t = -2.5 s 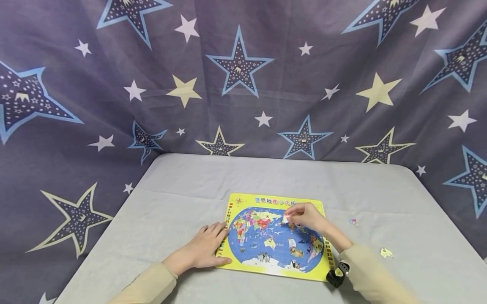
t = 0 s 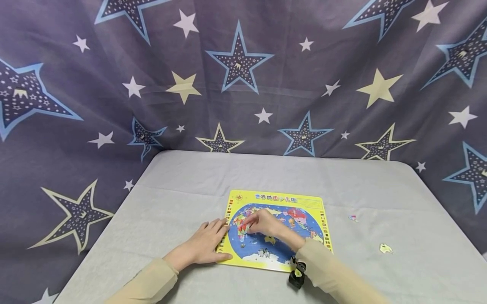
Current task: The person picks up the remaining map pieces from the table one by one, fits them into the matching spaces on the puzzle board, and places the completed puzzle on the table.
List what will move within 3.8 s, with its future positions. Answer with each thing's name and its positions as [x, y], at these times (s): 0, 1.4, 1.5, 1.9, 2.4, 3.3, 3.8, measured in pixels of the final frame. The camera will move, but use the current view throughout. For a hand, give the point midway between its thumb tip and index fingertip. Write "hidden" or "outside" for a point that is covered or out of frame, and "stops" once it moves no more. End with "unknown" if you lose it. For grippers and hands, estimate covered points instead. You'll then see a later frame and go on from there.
right hand: [240, 228] [236, 229] [236, 229] [236, 228] [237, 227] [246, 224] [258, 222]

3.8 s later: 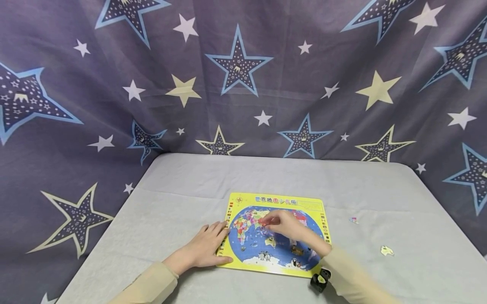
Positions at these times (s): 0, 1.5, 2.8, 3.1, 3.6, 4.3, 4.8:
right hand: [258, 224] [305, 215] [341, 215] [345, 217] [347, 219] stops

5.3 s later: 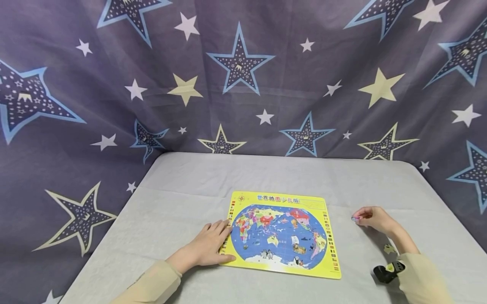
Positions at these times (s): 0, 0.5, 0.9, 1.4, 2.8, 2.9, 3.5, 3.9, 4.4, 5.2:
pink and blue map piece: [356, 219] [352, 216] [338, 213] [313, 212] [272, 222] [271, 223] [260, 228] [254, 232] [247, 235] [244, 237]
right hand: [349, 220] [345, 215] [332, 210] [308, 211] [268, 220] [265, 221] [254, 227] [249, 230] [243, 233] [239, 235]

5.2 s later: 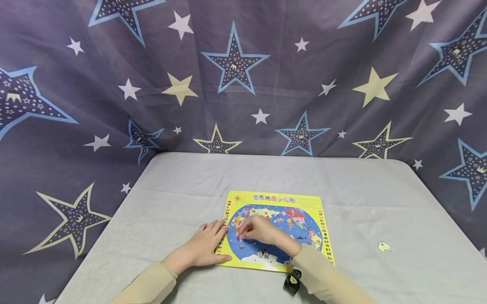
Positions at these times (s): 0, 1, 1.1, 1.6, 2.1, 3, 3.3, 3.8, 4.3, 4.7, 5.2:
right hand: [235, 235] [234, 237] [234, 237] [234, 238] [237, 236] [259, 230] [271, 228] [290, 227] [305, 227] [319, 227] [337, 227]

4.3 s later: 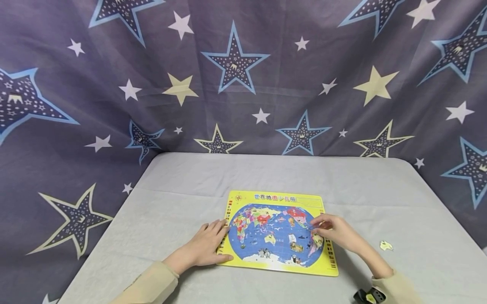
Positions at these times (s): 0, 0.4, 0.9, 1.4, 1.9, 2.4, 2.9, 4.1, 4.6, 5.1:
right hand: [307, 227] [320, 226] [338, 226] [356, 229] [374, 238] [377, 241] [376, 244] stops

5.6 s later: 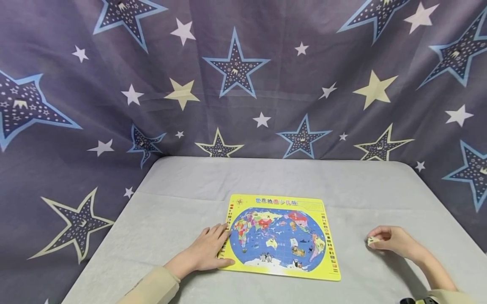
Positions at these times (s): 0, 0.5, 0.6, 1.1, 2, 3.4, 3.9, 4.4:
pale yellow map piece: [373, 241] [354, 234] [350, 233] [336, 232] [322, 229] [303, 230] [291, 232] [281, 235]
right hand: [361, 240] [344, 234] [340, 233] [329, 231] [315, 226] [297, 227] [287, 229] [279, 233]

